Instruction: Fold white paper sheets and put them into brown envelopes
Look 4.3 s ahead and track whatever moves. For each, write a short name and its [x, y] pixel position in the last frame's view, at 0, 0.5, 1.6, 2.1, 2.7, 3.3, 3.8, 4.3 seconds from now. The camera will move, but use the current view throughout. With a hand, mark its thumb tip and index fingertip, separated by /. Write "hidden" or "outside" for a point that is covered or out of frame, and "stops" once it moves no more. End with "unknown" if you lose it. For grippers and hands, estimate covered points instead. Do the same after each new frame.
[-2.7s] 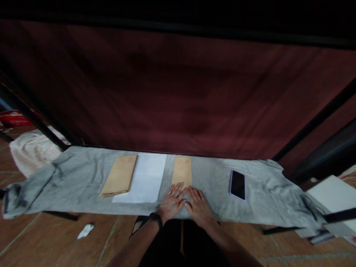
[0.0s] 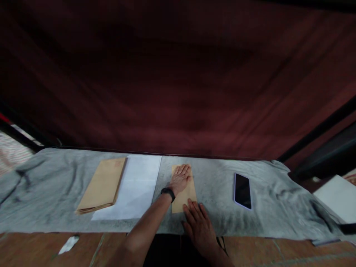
left hand: [190, 178]/[192, 169] [189, 198]/[194, 187] [186, 235]/[191, 212] [187, 238]/[190, 212] [189, 209]/[191, 196] [187, 215]/[189, 200] [189, 227]/[191, 209] [185, 215]/[188, 204]
right hand: [185, 223]/[183, 207] [186, 223]/[183, 209] [185, 180]/[185, 170] [192, 228]/[189, 208] [193, 229]/[190, 211] [192, 227]/[188, 211] [197, 221]/[192, 208] [197, 201]/[191, 195]

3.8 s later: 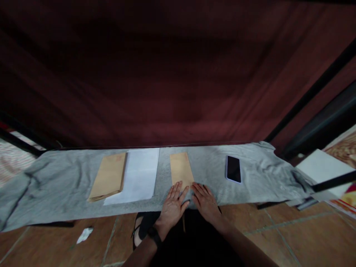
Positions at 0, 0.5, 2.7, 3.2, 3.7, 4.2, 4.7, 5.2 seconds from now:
brown envelope: [181, 171] [180, 170] [181, 165] [184, 169] [188, 172] [188, 172] [195, 165] [198, 168]
left hand: [188, 202]/[188, 187] [184, 193]/[186, 184] [191, 186]/[189, 194] [184, 188]/[180, 190] [186, 186]/[179, 185] [186, 187]/[180, 185] [194, 181]/[190, 178] [201, 169]/[202, 163]
right hand: [194, 196]/[190, 186] [193, 180]/[188, 177] [191, 179]/[186, 180] [198, 179]/[198, 182] [200, 182]/[201, 180] [192, 193]/[191, 181] [205, 184]/[197, 171] [204, 187]/[201, 175]

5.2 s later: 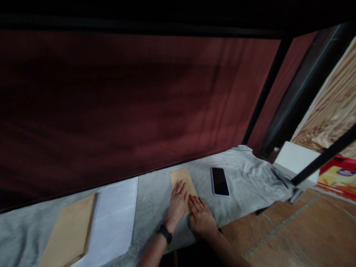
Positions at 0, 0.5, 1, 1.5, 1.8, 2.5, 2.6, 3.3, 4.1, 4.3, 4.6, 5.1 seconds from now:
brown envelope: [184, 191] [184, 191] [184, 191] [184, 192] [187, 188] [188, 189] [188, 189] [188, 189] [191, 183] stops
white paper sheet: [109, 225] [109, 225] [109, 225] [109, 225] [109, 225] [109, 225] [109, 225] [155, 209] [158, 209] stops
left hand: [186, 193]/[187, 185] [192, 183]/[191, 174] [185, 224]/[184, 207] [188, 227]/[182, 209] [154, 235]/[147, 219] [119, 262]/[129, 248] [115, 262]/[125, 250] [171, 242]/[177, 231] [172, 233]/[181, 219] [174, 233]/[182, 218] [176, 236]/[180, 224] [166, 239]/[159, 225]
right hand: [194, 215]/[187, 200] [189, 214]/[187, 200] [196, 210]/[192, 199] [196, 199]/[199, 194] [196, 202]/[197, 192] [187, 215]/[185, 203] [187, 215]/[185, 202] [178, 210]/[173, 207] [205, 188]/[203, 185] [197, 192]/[194, 186] [175, 218]/[171, 209] [168, 228]/[164, 214]

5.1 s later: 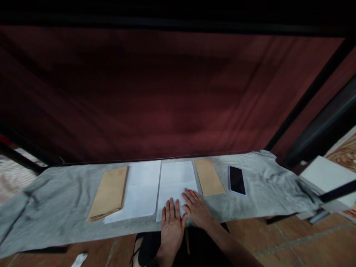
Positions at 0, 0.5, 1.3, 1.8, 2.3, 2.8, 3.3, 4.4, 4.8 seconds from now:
white paper sheet: [178, 188] [178, 188] [178, 188] [178, 188] [178, 188] [178, 188] [178, 188] [179, 195] [179, 190]
left hand: [182, 214]/[177, 202] [189, 187]/[190, 178] [178, 192]/[178, 181] [177, 197]/[177, 186] [177, 198]/[176, 186] [178, 211]/[178, 197] [169, 222]/[174, 207] [154, 229]/[167, 215] [160, 211]/[162, 211]
right hand: [185, 206]/[182, 194] [184, 206]/[183, 195] [185, 202]/[182, 192] [181, 175]/[183, 166] [181, 194]/[181, 183] [189, 210]/[186, 197] [190, 220]/[185, 205] [207, 218]/[194, 212] [203, 205]/[198, 203]

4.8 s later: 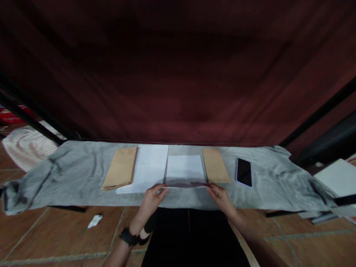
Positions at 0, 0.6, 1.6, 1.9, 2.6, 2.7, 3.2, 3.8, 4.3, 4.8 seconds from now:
white paper sheet: [185, 174] [185, 167] stops
left hand: [166, 190]/[167, 191] [168, 169]/[169, 171] [169, 166]/[169, 159] [177, 167]/[177, 159] [181, 172]/[182, 162] [182, 171]/[182, 162] [181, 176]/[177, 167] [180, 183]/[176, 172] stops
right hand: [208, 190]/[202, 188] [204, 166]/[201, 166] [186, 174]/[185, 165] [186, 174]/[185, 166] [184, 166]/[185, 159] [187, 166]/[189, 158] [189, 166]/[193, 158] [184, 172]/[185, 164] [191, 177]/[196, 169] [189, 182]/[193, 172]

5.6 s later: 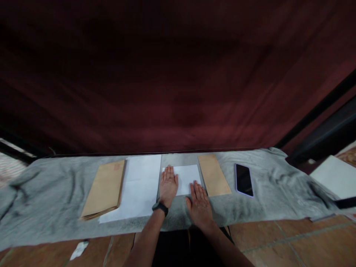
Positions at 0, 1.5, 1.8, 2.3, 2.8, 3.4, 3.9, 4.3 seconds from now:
left hand: [176, 176]/[172, 168] [174, 205]/[172, 192] [178, 198]/[176, 186] [176, 189]/[173, 179] [178, 182]/[179, 171] [173, 183]/[168, 173] [175, 197]/[171, 184] [169, 198]/[165, 187]
right hand: [188, 199]/[191, 185] [190, 192]/[194, 181] [185, 188]/[185, 178] [188, 180]/[191, 171] [181, 177]/[181, 169] [187, 178]/[192, 168] [185, 194]/[187, 182] [190, 195]/[195, 183]

